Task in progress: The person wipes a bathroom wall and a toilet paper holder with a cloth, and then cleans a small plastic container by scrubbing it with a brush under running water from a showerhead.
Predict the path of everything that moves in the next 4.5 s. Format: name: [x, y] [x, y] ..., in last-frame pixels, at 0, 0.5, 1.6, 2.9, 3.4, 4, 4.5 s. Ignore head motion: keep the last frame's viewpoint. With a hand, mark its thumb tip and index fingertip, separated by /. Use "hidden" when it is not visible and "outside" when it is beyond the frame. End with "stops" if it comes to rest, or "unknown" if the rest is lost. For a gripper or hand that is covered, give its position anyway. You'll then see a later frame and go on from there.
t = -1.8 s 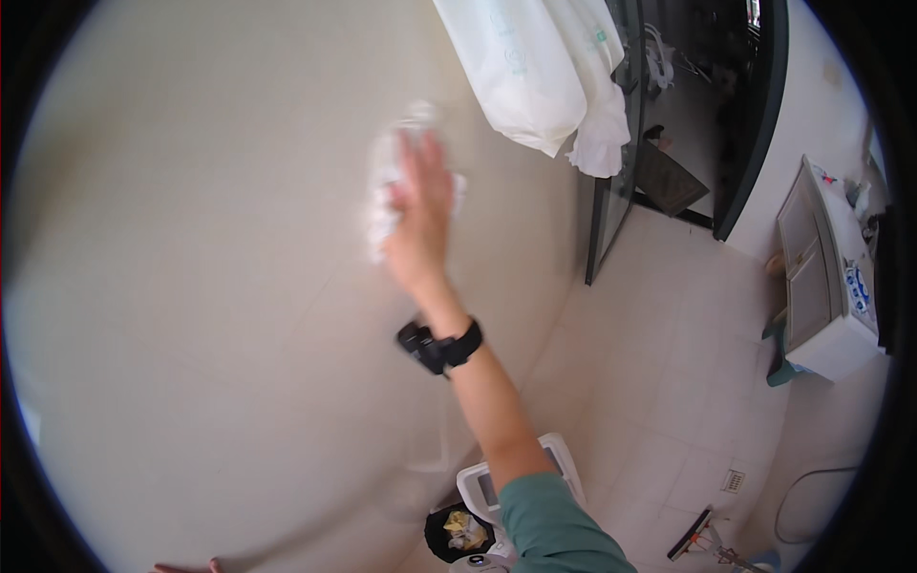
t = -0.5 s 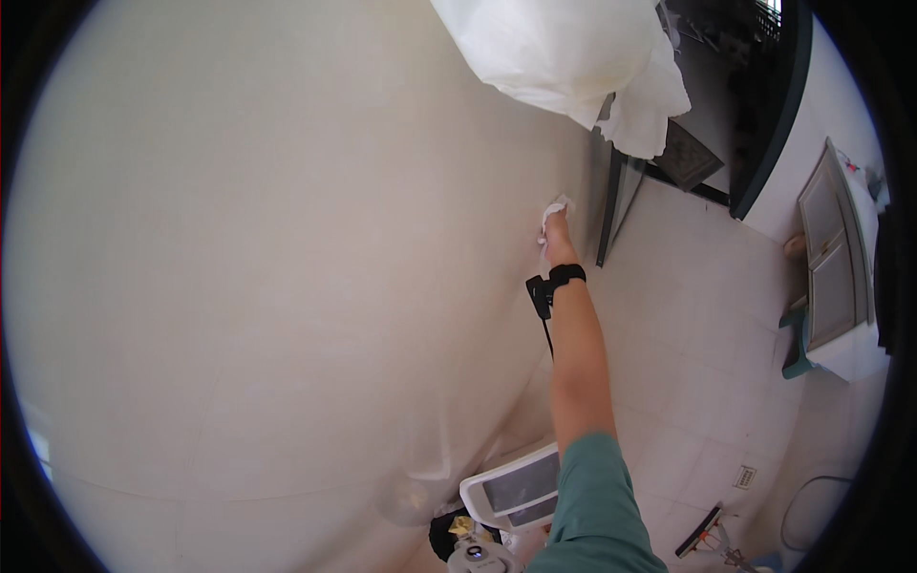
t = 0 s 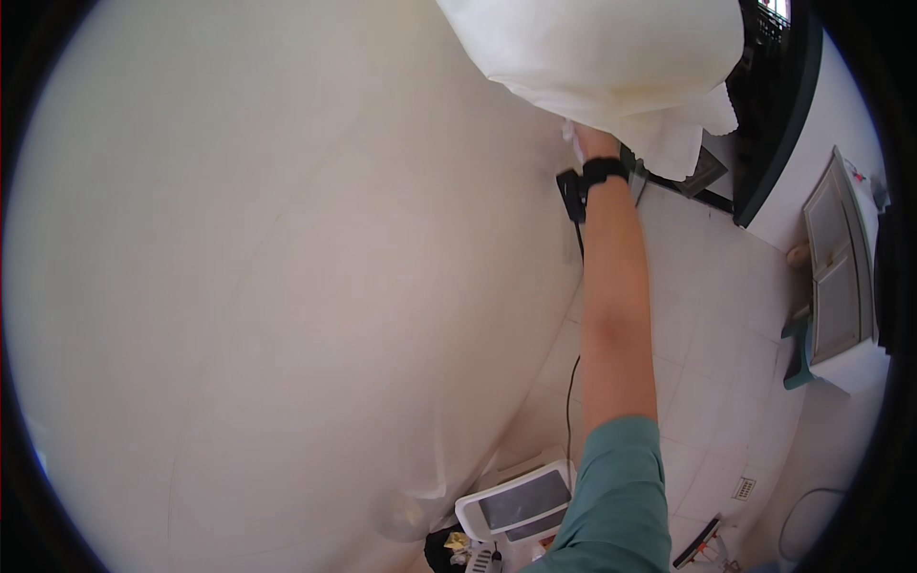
white cleaning cloth: [572, 136] [537, 270] outside outside outside outside outside
right hand: [586, 79]/[582, 83] [539, 249]/[545, 248] outside outside outside outside outside

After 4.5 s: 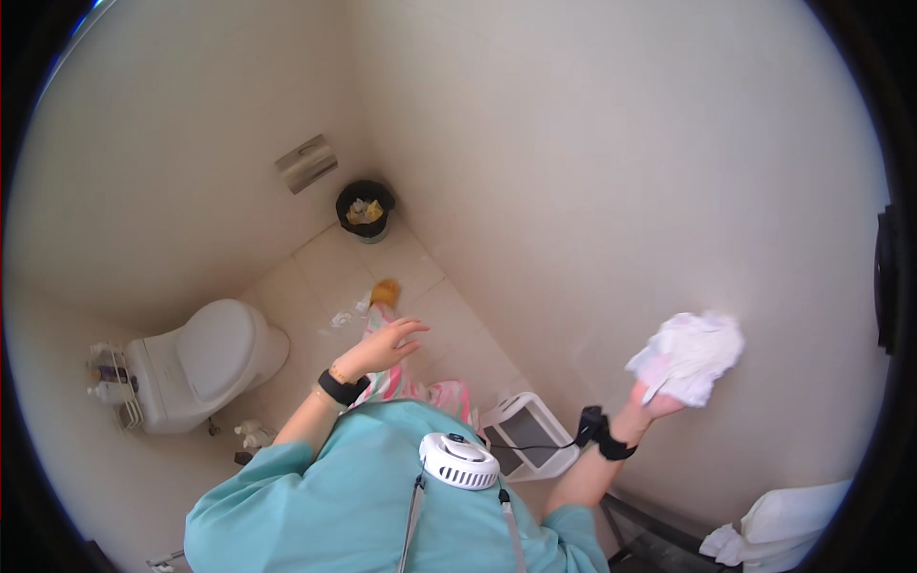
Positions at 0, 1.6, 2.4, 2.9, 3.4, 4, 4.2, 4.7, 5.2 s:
white cleaning cloth: [688, 357] [429, 152] [632, 267] [531, 339] [600, 323] [791, 407] [806, 337] [438, 65] [122, 293]
left hand: [417, 342]/[428, 325] [332, 353]/[331, 342] [356, 351]/[360, 341] [361, 347]/[365, 337] [348, 352]/[353, 341] [328, 324]/[335, 307] [298, 335]/[301, 317] [246, 386]/[243, 367] [190, 423]/[186, 409]
right hand: [712, 364]/[724, 332] [447, 156]/[433, 141] [629, 260]/[638, 234] [533, 349]/[534, 332] [602, 310]/[624, 324] [797, 393]/[804, 419] [805, 301]/[823, 329] [448, 50]/[445, 36] [153, 244]/[133, 253]

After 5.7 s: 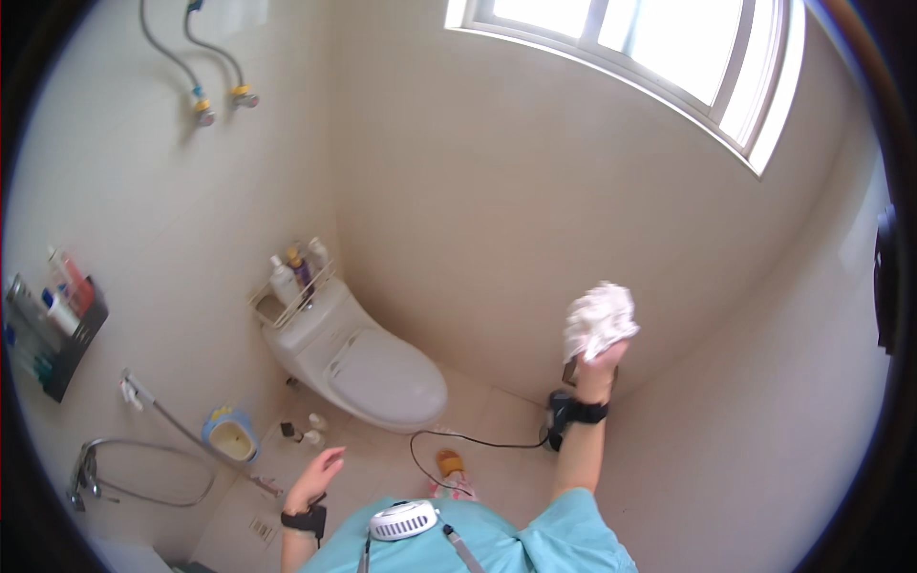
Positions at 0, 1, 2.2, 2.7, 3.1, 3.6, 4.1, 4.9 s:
white cleaning cloth: [599, 321] [482, 142] [558, 417] [558, 417] hidden hidden hidden hidden
white toilet lid and seat: [388, 377] [388, 377] [388, 377] [385, 384] [383, 385] [346, 339] [323, 332] [327, 328]
long-handled sponge mop: [193, 437] [193, 437] [193, 437] [193, 437] [193, 437] [193, 437] [193, 437] [210, 428]
left hand: [344, 460]/[345, 447] [402, 367]/[396, 357] [382, 428]/[379, 423] [382, 508]/[377, 505] [390, 521]/[385, 519] [336, 508]/[329, 504] [206, 461]/[197, 457] [213, 427]/[208, 430]
right hand: [632, 304]/[613, 288] [477, 154]/[464, 140] [520, 432]/[520, 433] [432, 428]/[433, 421] [438, 426]/[440, 415] [367, 321]/[357, 317] [322, 285]/[321, 285] [339, 337]/[344, 314]

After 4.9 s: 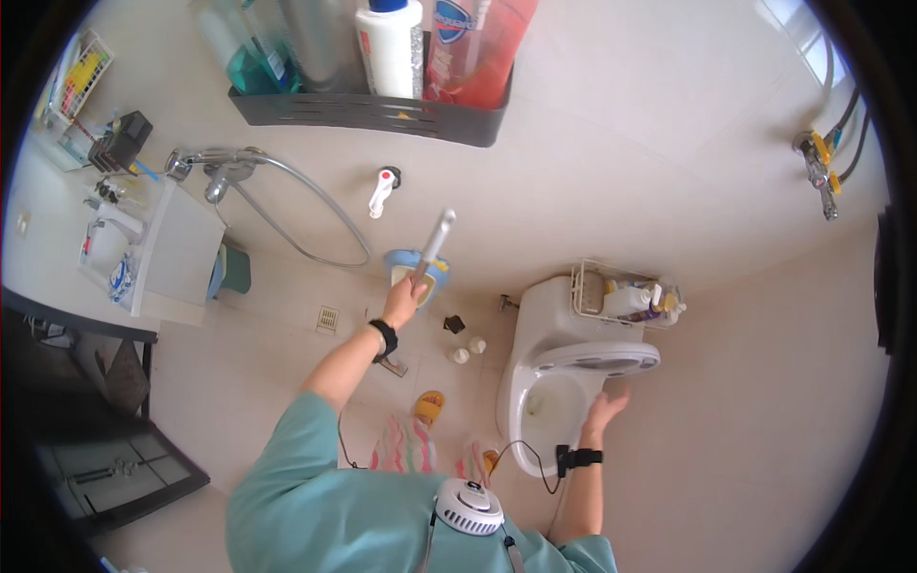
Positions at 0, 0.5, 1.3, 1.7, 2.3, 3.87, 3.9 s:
long-handled sponge mop: [417, 284] [464, 295] [513, 276] stops
white toilet brush with dark head: hidden hidden hidden hidden [645, 338] [635, 367] [639, 370]
left hand: [420, 283]/[412, 275] [475, 290]/[464, 283] [504, 293]/[493, 269] [425, 366]/[425, 357] [416, 399]/[414, 390] [395, 431]/[394, 424] [388, 432]/[387, 425]
right hand: [600, 389]/[623, 379] [574, 432]/[588, 419] [565, 484]/[574, 476] [626, 483]/[634, 474] [656, 394]/[658, 387] [642, 371]/[643, 367] [642, 373]/[643, 369]

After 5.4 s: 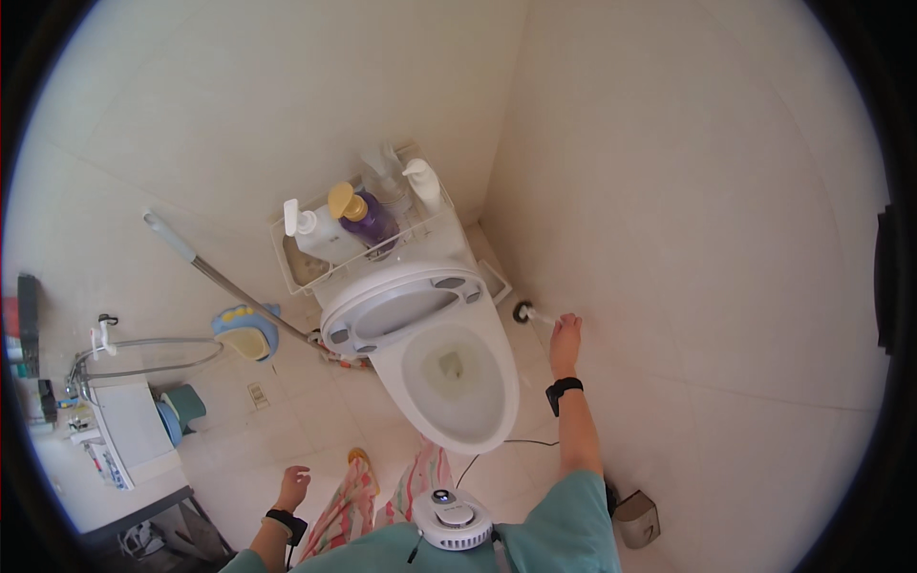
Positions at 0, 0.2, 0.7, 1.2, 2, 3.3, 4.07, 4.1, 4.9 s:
white toilet brush with dark head: [542, 318] [522, 290] [508, 280] [538, 351] [541, 509] [512, 516] [543, 464] [547, 458] [508, 273]
white toilet brush holder: [494, 281] [494, 281] [494, 281] [523, 327] [538, 519] [520, 519] [551, 467] [553, 462] [491, 254]
left hand: [308, 474]/[307, 467] [313, 479]/[312, 471] [319, 486]/[319, 481] [330, 487]/[332, 482] [333, 516]/[335, 511] [345, 520]/[348, 513] [351, 524]/[353, 518] [349, 522]/[350, 516] [392, 526]/[392, 523]
right hand: [561, 318]/[564, 313] [544, 300]/[545, 294] [522, 277]/[521, 271] [551, 382]/[551, 370] [548, 505]/[548, 505] [514, 516]/[515, 517] [541, 462]/[542, 465] [544, 456]/[544, 458] [518, 282]/[521, 281]

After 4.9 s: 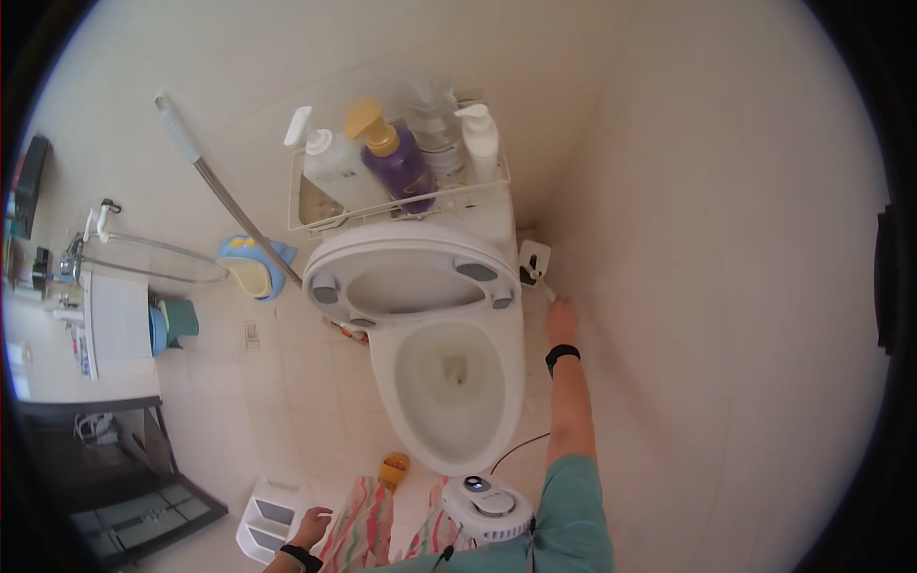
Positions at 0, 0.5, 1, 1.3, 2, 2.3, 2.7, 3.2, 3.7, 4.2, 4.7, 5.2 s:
white toilet brush with dark head: [546, 289] [532, 276] [555, 295] [568, 327] [558, 471] [485, 538] outside outside [124, 338] [95, 254] [107, 248] [107, 232]
small cream plastic container: [248, 276] [248, 276] [248, 276] [248, 276] [248, 276] [248, 276] [265, 278] [194, 308] [157, 306] [139, 289] [139, 287] [145, 269]
left hand: [328, 516]/[330, 512] [337, 524]/[338, 518] [339, 520]/[340, 514] [339, 514]/[339, 508] [239, 375]/[235, 364] [233, 288]/[229, 271] [248, 265]/[254, 259] [176, 313]/[181, 310] [143, 326]/[147, 309] [123, 296]/[127, 277] [122, 293]/[126, 270] [129, 277]/[131, 255]
right hand: [554, 303]/[556, 303] [547, 284]/[549, 291] [562, 303]/[564, 309] [576, 340]/[579, 345] [548, 530]/[540, 534] [448, 568]/[440, 568] outside outside [149, 436]/[145, 417] [105, 291]/[108, 278] [123, 250]/[123, 239] [127, 222]/[131, 210]

